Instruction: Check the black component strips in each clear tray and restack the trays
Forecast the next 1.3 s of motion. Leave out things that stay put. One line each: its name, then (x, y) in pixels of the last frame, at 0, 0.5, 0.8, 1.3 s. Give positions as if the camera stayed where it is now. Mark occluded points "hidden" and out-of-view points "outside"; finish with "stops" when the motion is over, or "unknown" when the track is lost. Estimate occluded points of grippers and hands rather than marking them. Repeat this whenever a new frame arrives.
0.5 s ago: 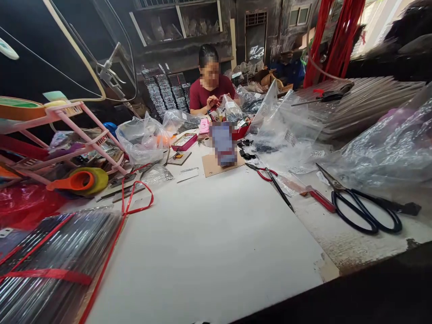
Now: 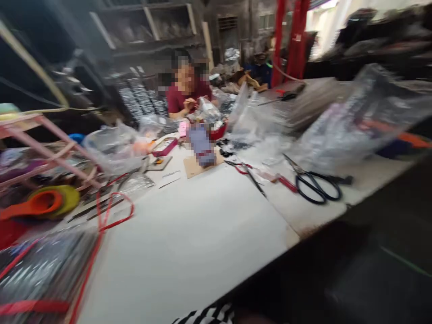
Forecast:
large black-handled scissors: (311, 182) (311, 182) (311, 182) (321, 195)

